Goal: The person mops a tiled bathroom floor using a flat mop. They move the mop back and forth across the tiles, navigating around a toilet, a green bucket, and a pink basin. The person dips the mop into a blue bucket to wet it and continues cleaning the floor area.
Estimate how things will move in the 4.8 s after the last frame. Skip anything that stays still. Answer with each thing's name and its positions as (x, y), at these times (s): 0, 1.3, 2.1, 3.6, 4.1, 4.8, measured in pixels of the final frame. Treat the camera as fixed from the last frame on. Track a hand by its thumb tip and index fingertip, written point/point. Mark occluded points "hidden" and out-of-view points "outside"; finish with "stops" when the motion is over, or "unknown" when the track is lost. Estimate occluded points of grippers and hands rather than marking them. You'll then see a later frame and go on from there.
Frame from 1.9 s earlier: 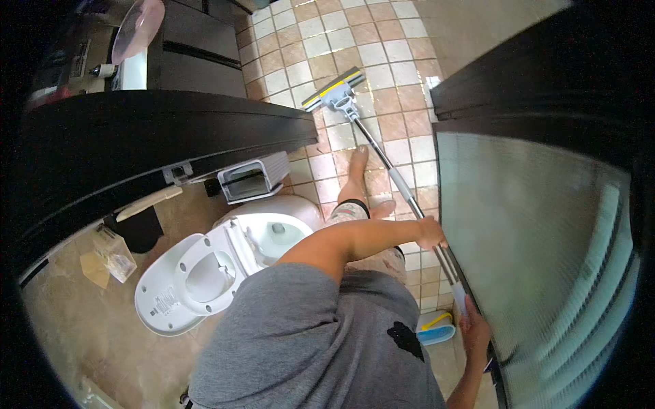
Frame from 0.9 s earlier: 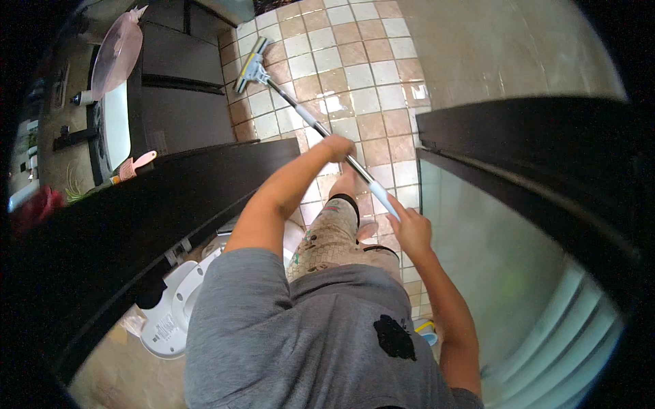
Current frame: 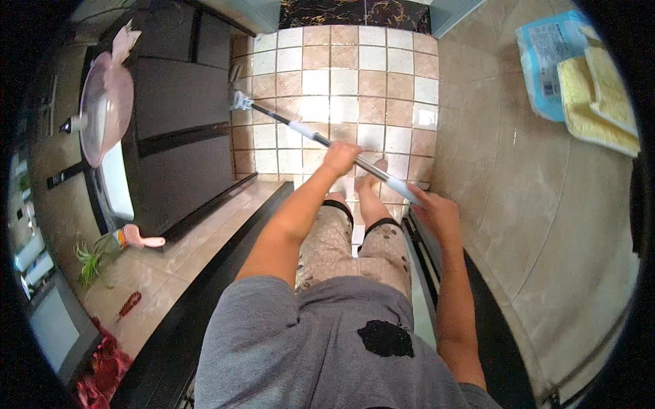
long-handled flat mop: (303, 130) (282, 78) (295, 80) (344, 124) (289, 137) (297, 128)
left hand: (352, 159)/(357, 156) (299, 96)/(299, 90) (327, 99)/(325, 97) (385, 126)/(383, 125) (320, 151)/(319, 149) (330, 139)/(333, 137)
right hand: (414, 209)/(410, 186) (373, 117)/(374, 105) (405, 133)/(412, 121) (485, 116)/(489, 121) (402, 141)/(410, 146) (424, 123)/(430, 125)

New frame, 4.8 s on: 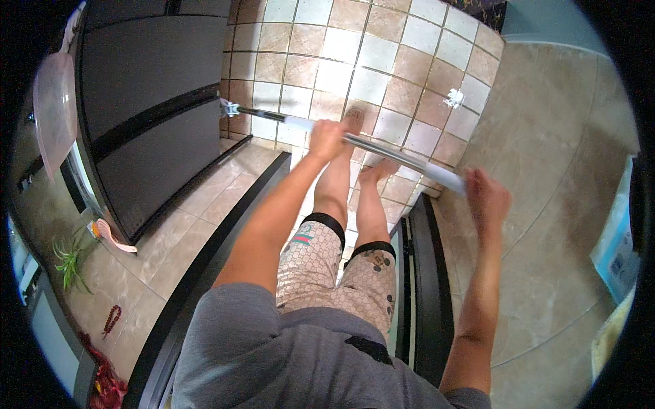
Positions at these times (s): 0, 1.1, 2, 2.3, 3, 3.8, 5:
long-handled flat mop: (299, 123) (272, 121) (313, 122) (295, 117) (319, 114) (390, 147) (339, 72)
left hand: (341, 137)/(347, 134) (309, 129)/(314, 128) (354, 135)/(356, 135) (337, 127)/(335, 127) (358, 136)/(364, 135) (443, 198)/(439, 193) (373, 114)/(379, 112)
right hand: (470, 173)/(475, 177) (430, 164)/(435, 170) (491, 188)/(494, 189) (464, 183)/(469, 187) (487, 208)/(487, 215) (549, 298)/(549, 299) (482, 232)/(479, 243)

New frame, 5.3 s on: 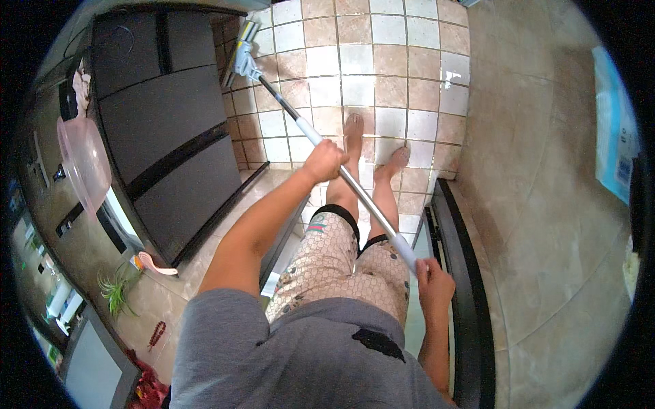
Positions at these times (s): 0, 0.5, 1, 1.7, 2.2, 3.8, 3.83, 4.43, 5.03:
long-handled flat mop: (309, 131) (307, 159) (308, 207) (362, 286) (324, 214) (385, 204) (384, 207) (370, 283) (420, 202)
left hand: (341, 167)/(339, 164) (349, 190)/(345, 187) (338, 231)/(333, 229) (365, 318)/(367, 315) (334, 221)/(337, 219) (376, 212)/(386, 200) (376, 213)/(386, 202) (358, 325)/(358, 325) (403, 229)/(409, 224)
right hand: (422, 262)/(425, 267) (415, 289)/(428, 287) (376, 320)/(385, 308) (378, 379)/(383, 375) (359, 309)/(367, 303) (370, 285)/(380, 276) (369, 287)/(381, 277) (344, 362)/(351, 360) (385, 293)/(387, 290)

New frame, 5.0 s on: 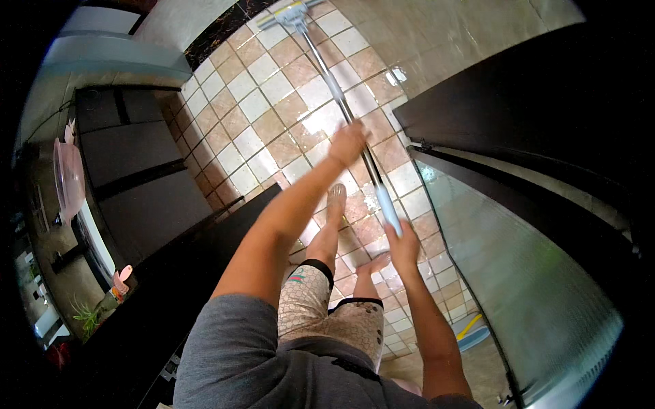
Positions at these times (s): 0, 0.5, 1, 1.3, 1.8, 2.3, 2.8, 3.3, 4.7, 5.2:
long-handled flat mop: (334, 86) (362, 128) (408, 256) (397, 225) (281, 80) (287, 31) outside outside outside outside
left hand: (361, 144)/(365, 136) (388, 186)/(390, 177) (422, 326)/(423, 322) (429, 306)/(427, 296) (351, 147)/(356, 140) (359, 88)/(368, 80) (335, 31)/(336, 26) outside outside outside
right hand: (387, 226)/(394, 227) (412, 275)/(417, 268) (426, 394)/(442, 383) (437, 387)/(454, 374) (378, 260)/(406, 246) (433, 164)/(465, 145) outside unknown

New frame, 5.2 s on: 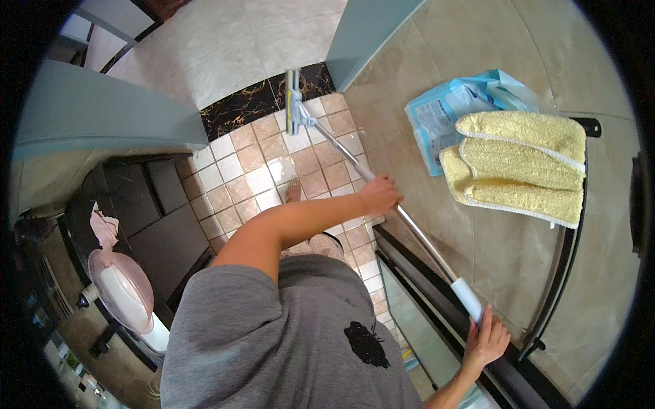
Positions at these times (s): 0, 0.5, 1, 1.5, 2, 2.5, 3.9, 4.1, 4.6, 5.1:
long-handled flat mop: (365, 174) (341, 171) (324, 150) (326, 164) (319, 222) (335, 212) (309, 269) (276, 258) (257, 206) (309, 270)
left hand: (391, 206)/(390, 201) (354, 206)/(354, 202) (329, 189)/(327, 187) (322, 212)/(322, 202) (311, 263)/(312, 257) (323, 250)/(324, 248) (259, 264)/(262, 264) (224, 240)/(227, 240) (223, 171)/(221, 174) (292, 234)/(292, 232)
right hand: (475, 317)/(491, 305) (394, 309)/(402, 288) (359, 285)/(370, 265) (350, 307)/(366, 291) (320, 367)/(338, 355) (341, 358)/(356, 351) (193, 347)/(216, 367) (135, 302)/(150, 326) (119, 130)/(110, 146) (231, 210)/(220, 222)

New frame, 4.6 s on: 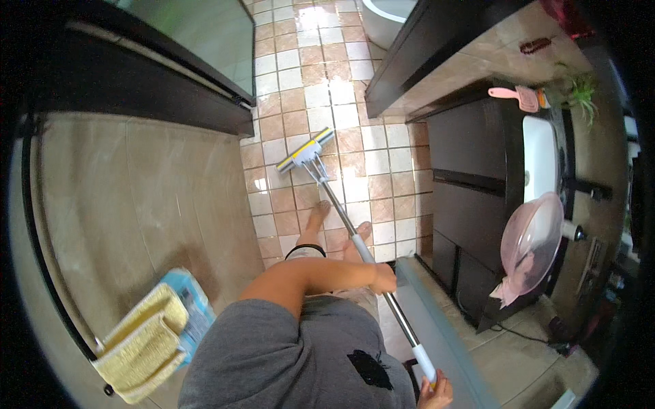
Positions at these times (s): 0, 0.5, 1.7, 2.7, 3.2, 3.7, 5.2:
long-handled flat mop: (362, 248) (330, 160) (355, 170) (361, 231) (360, 223) (332, 104) outside
left hand: (379, 293)/(382, 289) (340, 191)/(339, 191) (356, 206)/(358, 201) (361, 282)/(367, 278) (371, 285)/(373, 284) (341, 186)/(359, 164) outside
right hand: (426, 381)/(440, 374) (379, 287)/(396, 279) (374, 303)/(389, 287) (367, 345)/(381, 330) (380, 351)/(390, 340) (361, 224)/(371, 212) outside

